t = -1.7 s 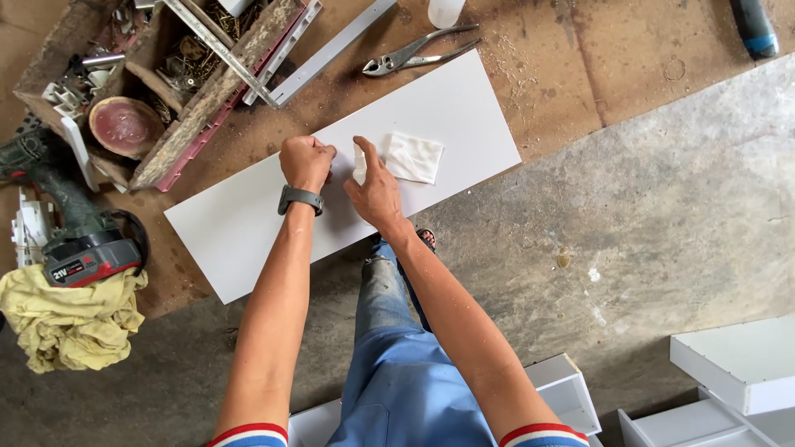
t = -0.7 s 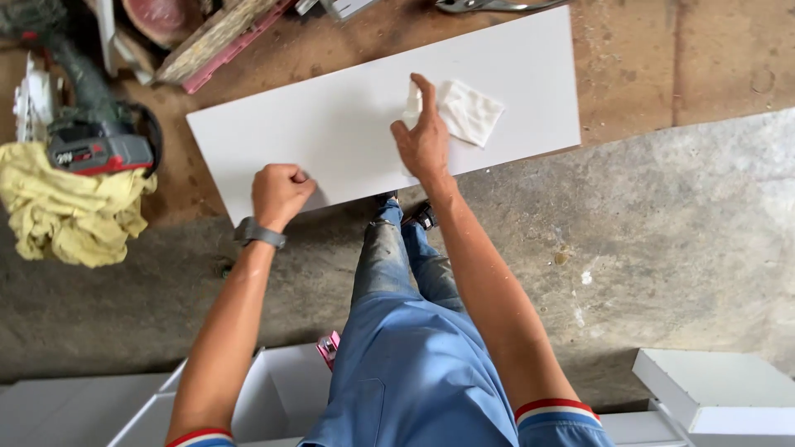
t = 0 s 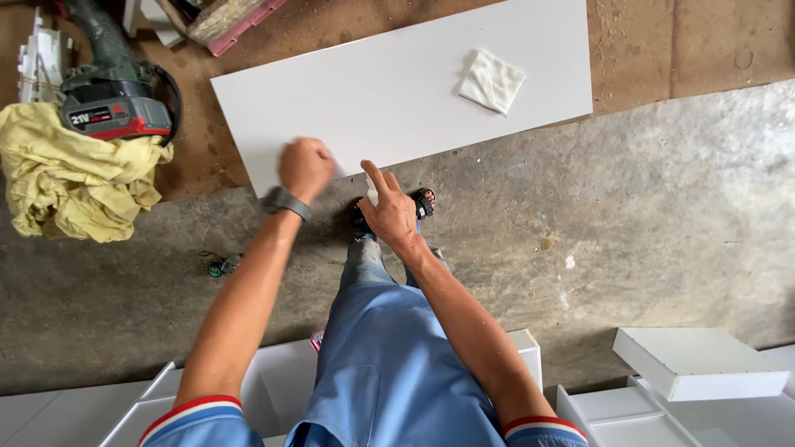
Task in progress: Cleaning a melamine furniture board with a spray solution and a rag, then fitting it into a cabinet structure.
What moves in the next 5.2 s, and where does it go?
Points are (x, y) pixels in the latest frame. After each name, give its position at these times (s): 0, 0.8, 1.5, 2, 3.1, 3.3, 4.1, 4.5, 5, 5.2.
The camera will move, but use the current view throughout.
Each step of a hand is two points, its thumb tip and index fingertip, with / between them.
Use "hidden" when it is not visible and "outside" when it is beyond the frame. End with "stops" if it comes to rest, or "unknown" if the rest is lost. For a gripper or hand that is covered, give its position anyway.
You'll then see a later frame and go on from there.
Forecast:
small translucent spray bottle: (373, 191) (361, 199) (357, 194) (370, 190) (531, 155) (506, 125) (518, 97) (535, 100) (572, 44) (584, 54)
left hand: (329, 156)/(332, 161) (344, 164)/(342, 171) (333, 172)/(328, 177) (348, 165)/(345, 168) (469, 121)/(466, 126) (428, 92)/(420, 96) (490, 6)/(487, 16) (482, 9)/(477, 18) (511, 9)/(507, 17) (546, 4)/(540, 10)
right hand: (366, 201)/(366, 160) (354, 207)/(361, 172) (351, 204)/(358, 168) (363, 197)/(377, 164) (521, 157)/(557, 129) (496, 131)/(525, 92) (511, 101)/(536, 60) (529, 104)/(556, 64) (562, 51)/(596, 6) (576, 59)/(609, 20)

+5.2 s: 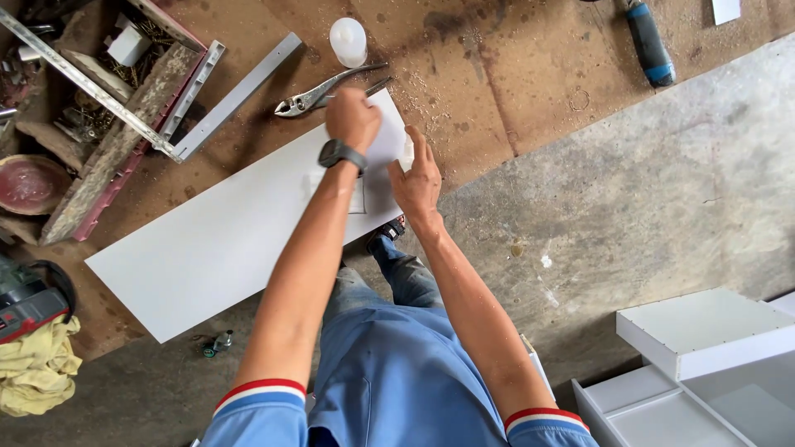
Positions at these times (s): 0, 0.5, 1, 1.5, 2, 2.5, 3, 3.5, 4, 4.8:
small translucent spray bottle: (406, 153) (429, 185) (438, 215) (405, 202) (461, 154) (468, 125) stops
folded white rag: (338, 194) (338, 194) (338, 194) (338, 194) (338, 194) (338, 194) (338, 194) (385, 174) (373, 135) (171, 245)
left hand: (367, 109)/(363, 115) (388, 112)/(380, 118) (410, 171)/(400, 175) (386, 179)/(382, 184) (352, 198)/(360, 200) (302, 285)/(294, 279) (310, 378)/(317, 367) (130, 349)/(158, 330) (147, 326)/(174, 310) (154, 326)/(184, 307)
right hand: (396, 163)/(410, 126) (418, 188)/(436, 156) (427, 218)/(447, 191) (398, 214)/(413, 188) (437, 150)/(462, 138) (450, 117)/(475, 103) (328, 219)/(334, 182) (358, 191)/(382, 160) (338, 161)/(361, 128) (170, 270)/(163, 235)

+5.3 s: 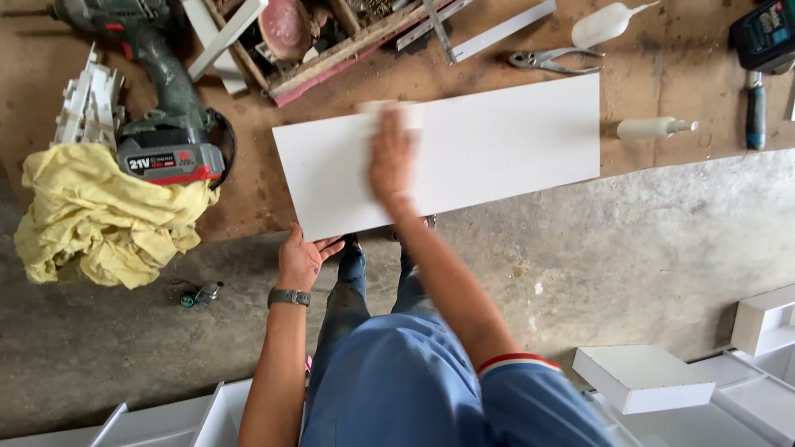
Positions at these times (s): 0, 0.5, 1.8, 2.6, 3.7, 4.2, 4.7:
folded white rag: (389, 122) (461, 161) (497, 169) (443, 162) (460, 163) (460, 164) (415, 193)
left hand: (291, 222)/(318, 215) (280, 224)/(328, 219) (402, 196)/(397, 196) (351, 247)/(334, 259) (340, 338)/(327, 317) (318, 327)/(323, 306) (281, 173)/(267, 151)
right hand: (380, 143)/(382, 112) (427, 187)/(436, 161) (477, 183)/(493, 161) (405, 199)/(460, 162) (408, 204)/(459, 156) (409, 205)/(458, 155) (397, 227)/(406, 187)

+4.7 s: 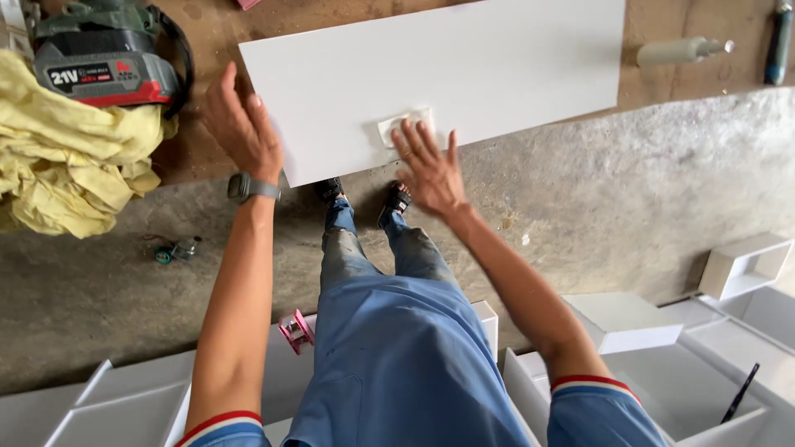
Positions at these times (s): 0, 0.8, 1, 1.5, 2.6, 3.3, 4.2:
long white melamine board: (435, 82) (429, 83) (430, 79) (440, 73) (424, 80) (439, 93) (383, 98)
folded white rag: (407, 128) (429, 101) (390, 119) (471, 80) (516, 115) (393, 196) (579, 108)
left hand: (248, 96)/(229, 68) (253, 95)/(235, 71) (250, 96)/(234, 72) (238, 95)/(224, 68) (255, 90)/(226, 57) (277, 135)/(295, 144) (335, 235)/(333, 249)
right hand: (390, 165)/(399, 116) (417, 117)/(419, 115) (387, 131)/(388, 135) (450, 84)/(441, 90) (508, 123)/(506, 132) (401, 189)/(390, 197) (582, 98)/(569, 110)

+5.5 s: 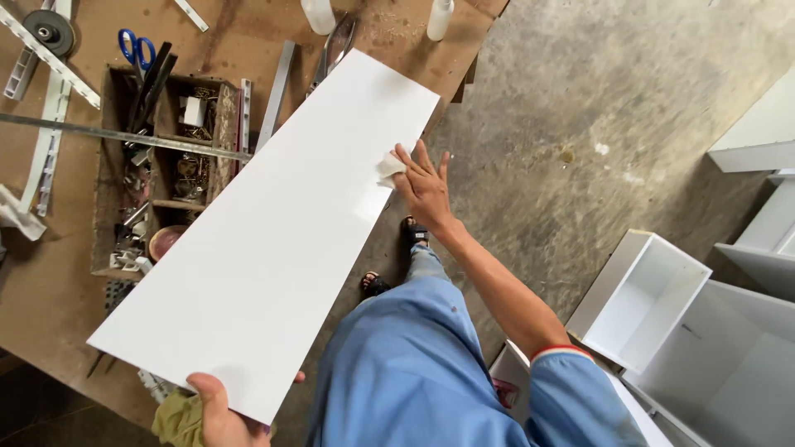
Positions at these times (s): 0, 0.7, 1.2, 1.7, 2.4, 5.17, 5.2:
long white melamine board: (276, 233) (295, 242) (306, 246) (305, 253) (296, 264) (784, 310) (792, 313)
folded white rag: (393, 168) (406, 128) (358, 82) (255, 182) (222, 233) (619, 415) (619, 409)
right hand: (394, 184)/(382, 185) (397, 141)/(411, 120) (360, 86)/(362, 65) (290, 218)/(256, 199) (247, 239)/(221, 226) (624, 425)/(628, 414) (623, 421)/(624, 410)

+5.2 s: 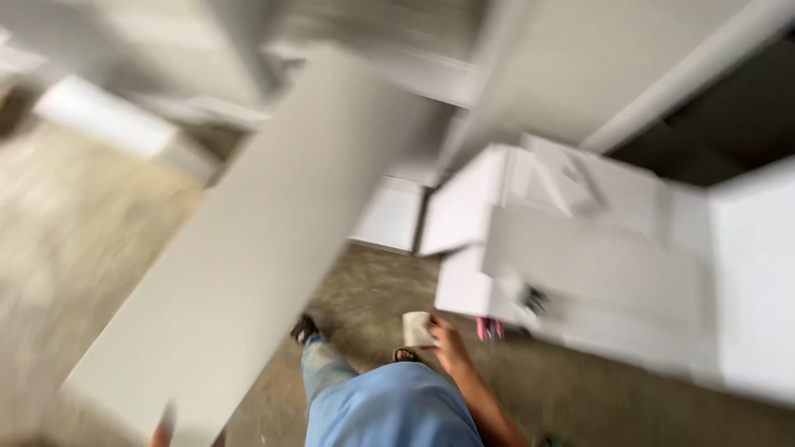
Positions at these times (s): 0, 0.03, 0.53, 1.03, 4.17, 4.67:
long white melamine board: (255, 255) (255, 248) outside outside hidden hidden
folded white rag: (419, 329) (414, 322) (349, 294) (253, 216) hidden hidden
long white melamine board: (596, 273) (596, 273) (596, 273) (596, 273) (596, 273) (584, 255)
left hand: outside/(194, 427) outside/(194, 427) outside outside (432, 231)/(435, 236) (498, 241)/(497, 243)
right hand: (425, 323)/(416, 314) (424, 319)/(416, 312) (352, 287)/(354, 285) (249, 211)/(250, 212) unknown

